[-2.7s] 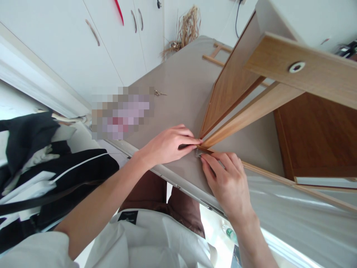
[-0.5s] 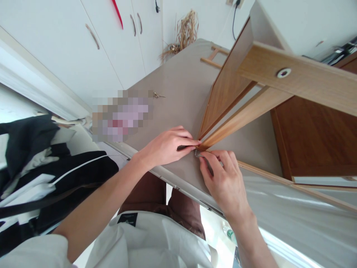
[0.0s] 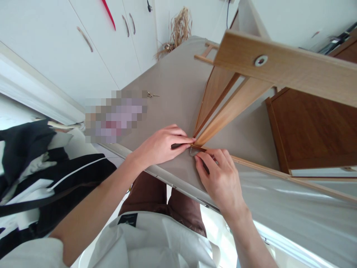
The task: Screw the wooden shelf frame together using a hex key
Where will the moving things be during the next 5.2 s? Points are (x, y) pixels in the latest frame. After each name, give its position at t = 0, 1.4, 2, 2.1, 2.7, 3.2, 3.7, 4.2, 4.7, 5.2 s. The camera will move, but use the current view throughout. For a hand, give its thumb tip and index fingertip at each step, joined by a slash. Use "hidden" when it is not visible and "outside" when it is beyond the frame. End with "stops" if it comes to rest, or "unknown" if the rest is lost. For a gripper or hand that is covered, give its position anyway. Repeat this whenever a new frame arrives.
right hand: (200, 159)/(197, 159) (201, 161)/(196, 155) (200, 159)/(195, 153) (201, 159)/(195, 153) (201, 160)/(193, 152) (199, 158)/(195, 153) (199, 159)/(197, 157) (200, 159)/(196, 159) (201, 162)/(196, 158) (201, 160)/(195, 153)

